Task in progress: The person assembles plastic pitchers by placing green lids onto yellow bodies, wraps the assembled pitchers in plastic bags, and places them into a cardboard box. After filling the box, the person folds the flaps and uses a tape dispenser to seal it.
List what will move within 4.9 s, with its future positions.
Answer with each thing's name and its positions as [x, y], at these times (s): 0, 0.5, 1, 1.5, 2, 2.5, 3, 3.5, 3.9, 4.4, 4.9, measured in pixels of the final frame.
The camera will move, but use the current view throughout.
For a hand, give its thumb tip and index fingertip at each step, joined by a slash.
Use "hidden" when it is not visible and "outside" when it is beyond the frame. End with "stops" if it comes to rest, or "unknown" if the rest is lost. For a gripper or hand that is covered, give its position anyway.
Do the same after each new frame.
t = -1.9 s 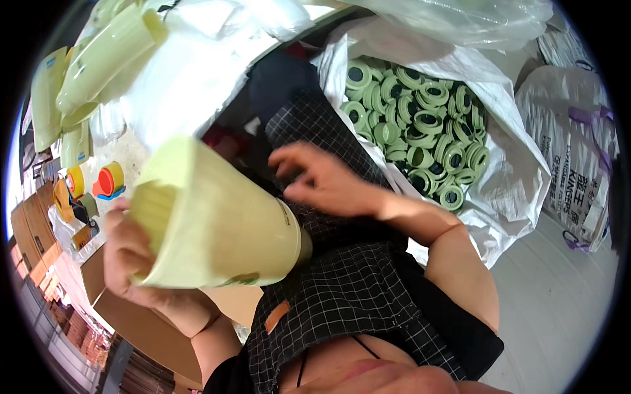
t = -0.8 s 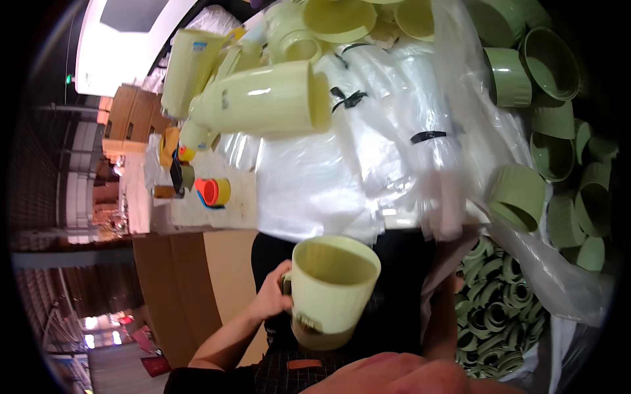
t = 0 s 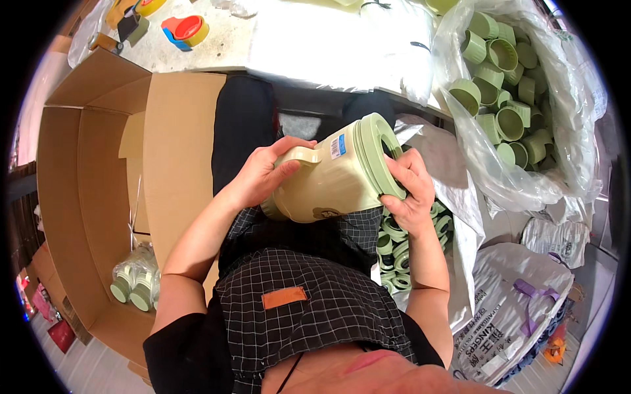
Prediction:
yellow pitcher body: [323, 179] [339, 185] [333, 172] [332, 163] [332, 163] [283, 140] [160, 246] [173, 249] [165, 251] [147, 255] [147, 255]
green ring lid: [381, 158] [386, 153] [390, 151] [377, 141] [377, 141] [309, 75] hidden hidden hidden hidden hidden
clear plastic bag: hidden hidden [305, 56] [365, 80] [376, 107] [280, 140] [161, 246] [173, 247] hidden hidden hidden
yellow pitcher body: hidden hidden hidden hidden hidden hidden outside outside [312, 102] [315, 153] [356, 126]
green ribbed cup cap: hidden hidden hidden hidden hidden hidden hidden [462, 90] [462, 90] [459, 94] [430, 127]
left hand: [302, 160]/[311, 145] [312, 198]/[317, 161] [315, 84]/[311, 83] [350, 60]/[356, 74] [339, 99]/[337, 91] [243, 186]/[222, 163] [134, 252]/[135, 253] [153, 243]/[149, 241] [198, 111]/[193, 87] [249, 134]/[261, 137] [251, 121]/[262, 112]
right hand: [378, 200]/[383, 156] [384, 164]/[382, 150] [393, 132]/[387, 114] [374, 90]/[375, 89] [425, 136]/[423, 135] [292, 213]/[283, 177] [269, 207]/[258, 189] [389, 3]/[401, 8] [353, 44]/[336, 39] [461, 86]/[472, 93] [430, 140]/[438, 105]

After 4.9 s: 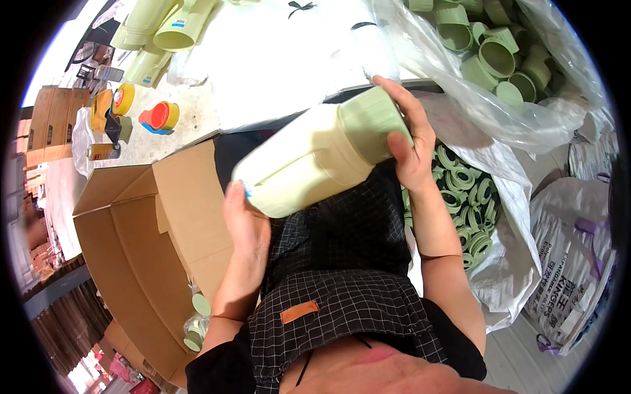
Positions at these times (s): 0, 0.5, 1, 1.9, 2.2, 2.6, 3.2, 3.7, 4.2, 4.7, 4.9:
yellow pitcher body: [301, 163] [259, 153] [308, 170] [325, 212] [335, 176] [313, 201] [309, 207] [317, 193] [321, 183] [321, 183] [332, 180]
green ribbed cup cap: [375, 125] [354, 150] [297, 201] [291, 218] [292, 227] [288, 228] [282, 229] [276, 230] [284, 231] stops
green ring lid: hidden hidden hidden hidden [426, 129] [345, 166] [349, 173] [362, 156] [354, 148] [354, 148] [343, 144]
clear plastic bag: hidden hidden hidden hidden hidden hidden hidden [269, 89] [325, 103] [355, 105] [342, 156]
left hand: [236, 181]/[244, 168] [182, 198]/[184, 169] [294, 190]/[285, 158] [289, 222]/[293, 170] [292, 199]/[293, 162] [297, 202]/[293, 176] [309, 218]/[295, 180] [292, 104]/[286, 105] [294, 89]/[308, 97] [302, 119]/[299, 114] [322, 193]/[308, 155]
right hand: [388, 135]/[387, 88] [363, 148]/[350, 126] [377, 156]/[381, 140] [396, 154]/[401, 157] [422, 144]/[427, 125] [359, 200]/[351, 160] [355, 181]/[356, 141] [351, 137]/[342, 121] [341, 106]/[344, 104] [411, 96]/[411, 95] [389, 183]/[380, 167]

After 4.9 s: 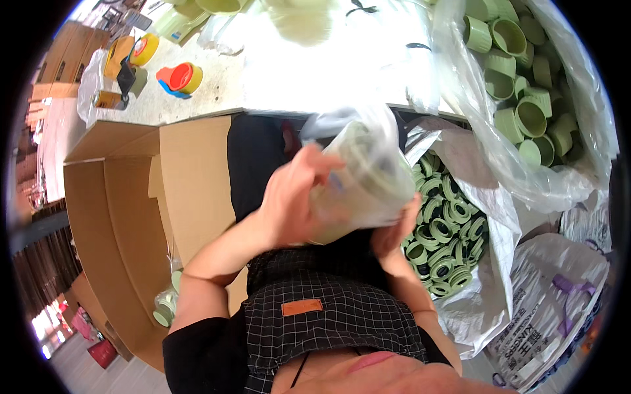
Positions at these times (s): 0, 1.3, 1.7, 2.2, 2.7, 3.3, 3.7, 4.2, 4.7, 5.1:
yellow pitcher body: [350, 192] [172, 265] stops
clear plastic bag: [360, 167] [193, 241] hidden hidden hidden hidden hidden hidden hidden hidden
yellow pitcher body: [299, 20] [232, 86] [212, 95] [301, 186] [306, 154] [267, 160] [355, 167] [262, 183] [318, 180] [344, 200]
green ribbed cup cap: hidden hidden hidden [496, 83] [388, 155] [322, 215] [294, 216] [267, 216] [277, 226] [287, 235]
green ring lid: hidden hidden hidden hidden hidden hidden hidden [414, 185] [393, 184] [419, 160]
left hand: [340, 205]/[338, 165] [167, 247]/[157, 250] [187, 119]/[166, 98] [236, 154]/[243, 162] [228, 145]/[244, 135] [150, 156]/[191, 147] [348, 196]/[329, 111] [258, 209]/[242, 184] [278, 189]/[279, 169] [304, 205]/[310, 178]
right hand: [403, 209]/[397, 190] [267, 106]/[273, 83] [235, 134]/[250, 119] [490, 99]/[510, 97] [427, 155]/[410, 126] [341, 201]/[316, 194] [412, 201]/[417, 201] [415, 178]/[421, 186] [413, 180]/[420, 172] [429, 178]/[425, 159]

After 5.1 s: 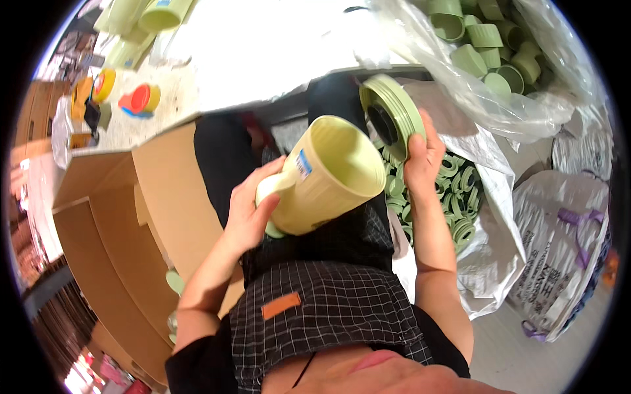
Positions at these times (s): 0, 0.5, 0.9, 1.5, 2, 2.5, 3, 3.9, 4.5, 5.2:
yellow pitcher body: [323, 177] [318, 177] [329, 183] [315, 195] [318, 180] [318, 180] [318, 180] [119, 246] [146, 250] [146, 250]
green ribbed cup cap: [274, 229] [270, 229] [267, 229] [262, 230] [268, 223] [268, 223] [268, 223] [156, 297] [148, 255] [148, 255]
green ring lid: [392, 116] [358, 146] [359, 149] [367, 159] [371, 141] [371, 141] [371, 141] hidden hidden hidden
clear plastic bag: hidden hidden hidden hidden [263, 68] [311, 71] [355, 88] [113, 253] [150, 232] [150, 232]
left hand: [282, 191]/[282, 162] [285, 192]/[286, 160] [290, 214]/[283, 179] [286, 93]/[279, 84] [265, 78]/[271, 83] [294, 60]/[309, 65] [299, 83]/[302, 74] [124, 286]/[120, 269] [122, 242]/[118, 243] outside
right hand: [408, 132]/[399, 114] [363, 198]/[356, 147] [418, 128]/[399, 56] [360, 138]/[339, 105] [301, 81]/[295, 67] [313, 76]/[318, 68] [414, 66]/[420, 75] [241, 292]/[189, 253] [282, 156]/[275, 131] [442, 6]/outside

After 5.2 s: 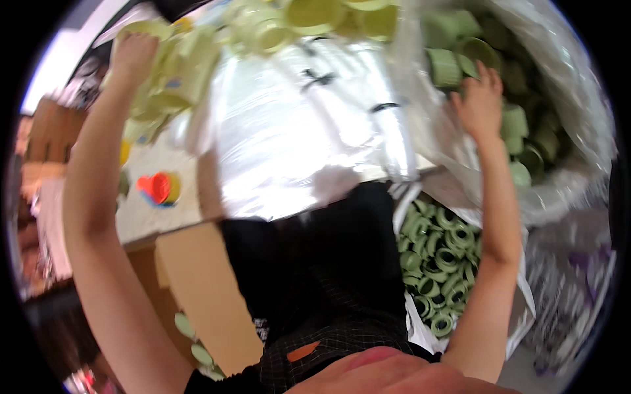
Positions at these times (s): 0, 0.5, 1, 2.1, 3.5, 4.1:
yellow pitcher body: [138, 54] [220, 243] [288, 306] [320, 265] [333, 301] [340, 284]
green ribbed cup cap: [473, 61] [420, 193] [400, 276] [310, 296] hidden [302, 324]
green ring lid: hidden hidden hidden hidden [379, 264] [375, 232]
left hand: [140, 55]/[146, 45] [191, 255]/[179, 238] [244, 281]/[245, 271] [285, 283]/[273, 266] [304, 302]/[308, 282] [351, 326]/[335, 296]
right hand: [459, 93]/[468, 80] [434, 192]/[413, 175] [408, 296]/[412, 238] [401, 231]/[411, 226] [372, 326]/[367, 290] [364, 262]/[365, 247]

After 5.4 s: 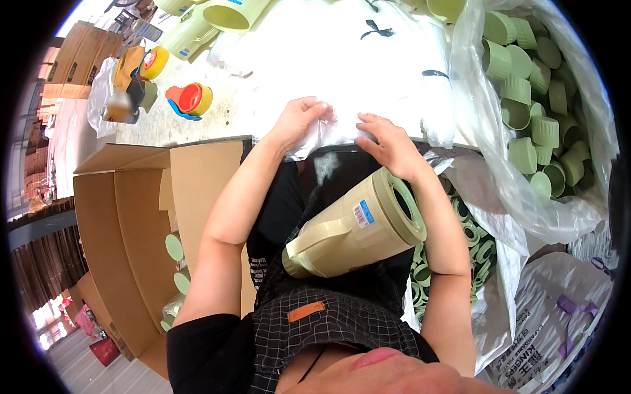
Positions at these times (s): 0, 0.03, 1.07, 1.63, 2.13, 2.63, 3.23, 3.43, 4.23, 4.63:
yellow pitcher body: [350, 231] [350, 231] [350, 231] [205, 227] [181, 193] [166, 201] [166, 201] [166, 201] hidden hidden
green ribbed cup cap: [294, 260] [294, 260] [294, 260] [223, 309] [174, 201] [161, 197] [161, 197] [161, 197] hidden hidden
green ring lid: [399, 205] [399, 205] [399, 205] [192, 135] hidden hidden hidden hidden hidden hidden
clear plastic bag: [320, 123] [319, 122] [415, 196] [210, 230] [198, 180] hidden hidden hidden hidden hidden
yellow pitcher body: hidden hidden [250, 88] [250, 88] [310, 170] [313, 169] [334, 195] [352, 194] [248, 187] [313, 200]
green ribbed cup cap: hidden hidden hidden hidden hidden hidden [526, 149] [521, 144] [315, 256] hidden
left hand: [326, 107]/[330, 108] [321, 102]/[326, 105] [370, 213]/[378, 171] [193, 270]/[183, 255] [182, 193]/[192, 194] [159, 185]/[156, 190] [260, 187]/[274, 174] [275, 186]/[293, 173] [209, 169]/[222, 166] [323, 252]/[300, 196]
right hand: [360, 141]/[361, 126] [360, 140]/[361, 126] [446, 226]/[445, 216] [285, 290]/[268, 261] [338, 200]/[359, 178] [312, 178]/[344, 139] [525, 143]/[544, 156] [515, 139]/[537, 153] [390, 257]/[402, 241] [426, 261]/[433, 255]

